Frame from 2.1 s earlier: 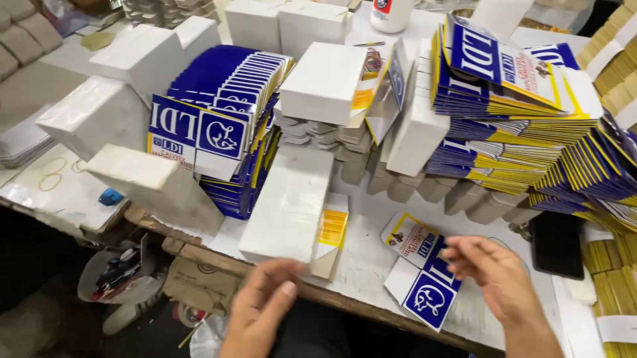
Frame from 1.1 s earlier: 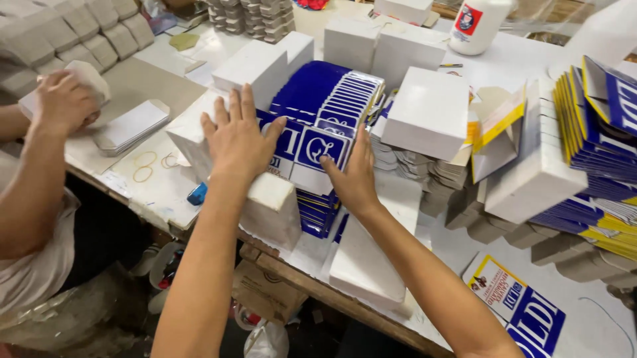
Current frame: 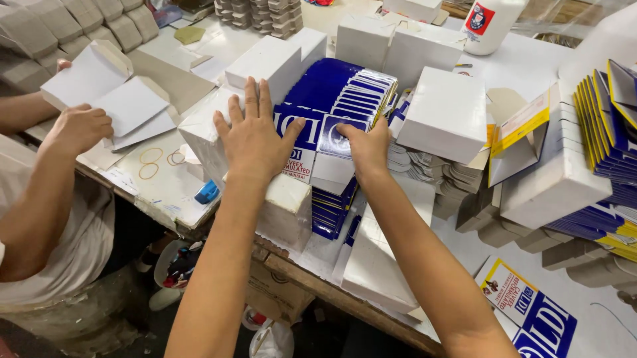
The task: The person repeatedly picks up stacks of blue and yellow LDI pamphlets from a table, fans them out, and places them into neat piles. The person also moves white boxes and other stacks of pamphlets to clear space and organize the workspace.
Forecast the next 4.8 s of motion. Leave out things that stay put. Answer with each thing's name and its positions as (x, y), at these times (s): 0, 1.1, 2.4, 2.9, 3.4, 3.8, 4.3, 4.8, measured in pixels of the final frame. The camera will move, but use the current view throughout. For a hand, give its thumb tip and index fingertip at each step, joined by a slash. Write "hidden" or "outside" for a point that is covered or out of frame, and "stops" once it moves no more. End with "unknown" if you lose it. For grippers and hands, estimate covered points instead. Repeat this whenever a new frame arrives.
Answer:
bunch of flat blue and yellow LDI cartons: (320, 139) (363, 108) hidden hidden outside outside outside outside
single flat blue and yellow LDI carton: (526, 310) (526, 310) (526, 310) outside outside (396, 351) (372, 346) hidden
left hand: (301, 121)/(259, 81) (294, 113)/(260, 81) (554, 302)/(556, 236) outside (491, 310)/(510, 293) (499, 281)/(523, 288) (509, 306)/(523, 309) (483, 279)/(513, 295)
right hand: (340, 127)/(359, 114) (385, 111)/(395, 100) unknown

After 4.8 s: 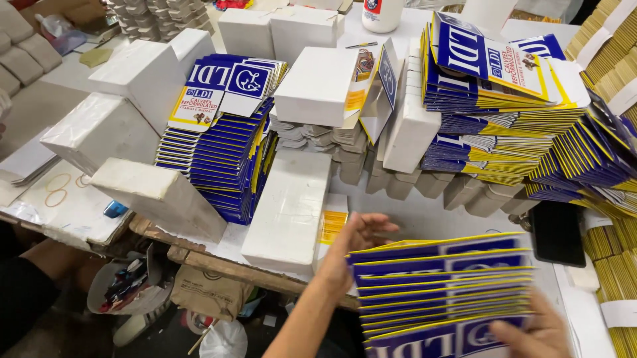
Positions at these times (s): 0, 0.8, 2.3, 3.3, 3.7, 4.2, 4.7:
bunch of flat blue and yellow LDI cartons: (443, 298) (438, 254) (430, 255) (430, 259) (429, 258) (430, 259) (429, 272)
left hand: (355, 214)/(386, 223) (447, 269)/(414, 226) (409, 281)/(385, 231) (411, 287)/(385, 238) stops
right hand: (493, 325)/(498, 282) (427, 263)/(442, 221) (486, 268)/(471, 261) (491, 283)/(469, 272) stops

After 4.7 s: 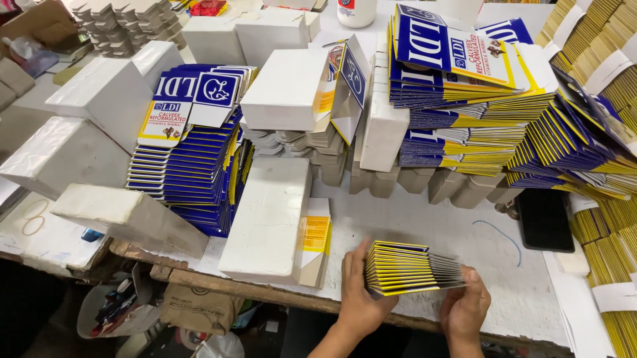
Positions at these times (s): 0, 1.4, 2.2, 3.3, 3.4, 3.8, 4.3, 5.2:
bunch of flat blue and yellow LDI cartons: (413, 268) (424, 271) (425, 266) (409, 254) (395, 243) (332, 242) (298, 237) (433, 290)
small bunch of flat LDI cartons: hidden hidden hidden (432, 265) (437, 268) (513, 253) (413, 257) (409, 260)
left hand: (393, 288)/(366, 242) (412, 260)/(405, 227) (432, 265)/(424, 235) (419, 271)/(421, 243) (402, 267)/(405, 235) (280, 269)/(276, 220) (261, 299)/(232, 246) (380, 271)/(392, 262)
right hand: (476, 274)/(455, 267) (431, 251)/(419, 231) (437, 251)/(421, 231) (439, 250)/(419, 239) (451, 254)/(432, 248) (535, 275)/(541, 243) (363, 307)/(371, 252) (513, 342)/(484, 307)

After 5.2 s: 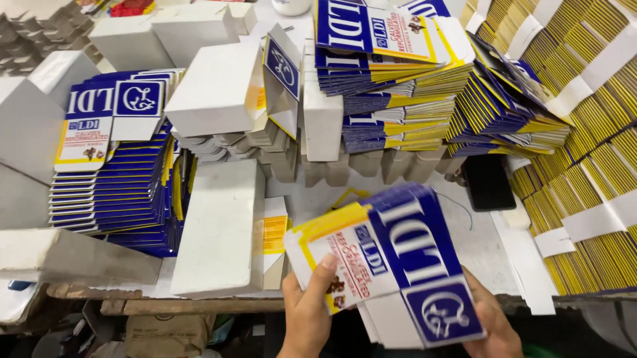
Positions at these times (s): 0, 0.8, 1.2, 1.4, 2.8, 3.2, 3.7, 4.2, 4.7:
bunch of flat blue and yellow LDI cartons: (386, 266) (611, 44) (539, 87) (554, 85) (521, 74) stops
bunch of flat blue and yellow LDI cartons: (114, 114) (114, 114) (114, 114) (114, 114) (114, 114) (114, 114) (109, 111) (112, 110) (118, 92)
left hand: (329, 259)/(342, 247) (334, 261)/(353, 239) (325, 267)/(344, 251) (323, 268)/(341, 253) (68, 195)/(90, 198) (106, 136)/(80, 119) (146, 132)/(125, 92) (186, 109)/(133, 64) (182, 88)/(148, 64)
right hand: (466, 299)/(441, 272) outside/(614, 80) (618, 96)/(578, 108) outside/(581, 141) (495, 221)/(483, 223) (492, 225)/(478, 231) (485, 220)/(465, 227) (479, 217)/(464, 226) (484, 216)/(471, 225)

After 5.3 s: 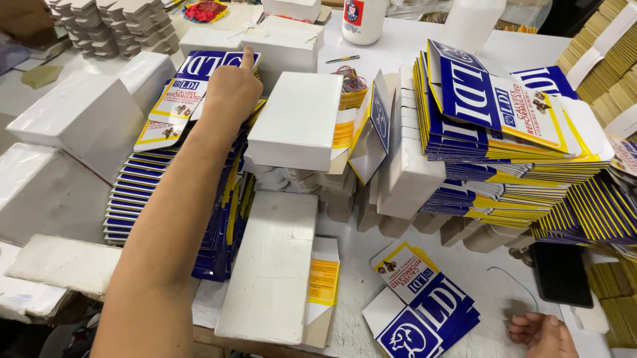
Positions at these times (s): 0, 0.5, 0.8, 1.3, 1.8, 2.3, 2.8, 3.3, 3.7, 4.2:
bunch of flat blue and yellow LDI cartons: (204, 92) (203, 98) (197, 104) (189, 27) (203, 177) outside (440, 340) (415, 326) outside outside
left hand: (249, 89)/(249, 89) (235, 85)/(260, 38) (232, 95)/(230, 68) (166, 33)/(157, 26) (126, 280)/(43, 254) outside outside outside/(417, 339) outside outside/(420, 346)
right hand: (554, 316)/(531, 319) (554, 319)/(530, 321) (554, 320)/(531, 323) (560, 325)/(536, 325) (510, 327)/(485, 325) outside (462, 348)/(456, 331) (470, 285)/(464, 276) (485, 332)/(461, 327) outside

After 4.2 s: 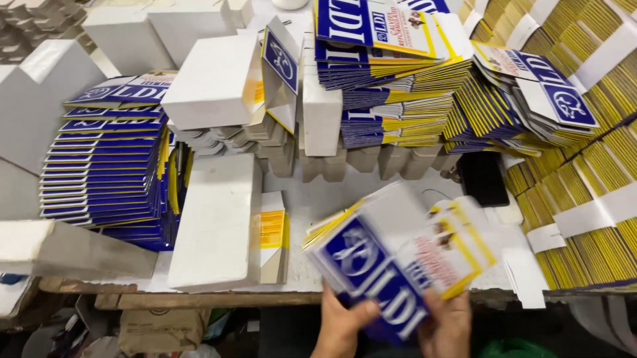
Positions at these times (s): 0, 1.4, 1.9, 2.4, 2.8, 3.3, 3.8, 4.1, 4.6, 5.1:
bunch of flat blue and yellow LDI cartons: (398, 261) (377, 263) (403, 246) (401, 245) (398, 241) (397, 240) (399, 242) (397, 242) (385, 231) (342, 212)
small bunch of yellow-backed flat cartons: hidden hidden hidden hidden hidden hidden hidden hidden (435, 248) (427, 263)
left hand: (376, 305)/(349, 253) (380, 283)/(325, 237) (409, 305)/(374, 253) (387, 247)/(372, 218) (394, 247)/(386, 225) (399, 252)/(390, 220) (406, 256)/(397, 218) (392, 250)/(406, 222) (376, 264)/(367, 235) (326, 231)/(309, 203)
right hand: (438, 287)/(452, 261) (426, 239)/(414, 243) (400, 235)/(397, 200) (400, 229)/(390, 195) (397, 228)/(388, 195) (397, 226)/(386, 195) (398, 226)/(388, 195) (405, 236)/(391, 192) (436, 236)/(428, 192) (443, 260)/(470, 232)

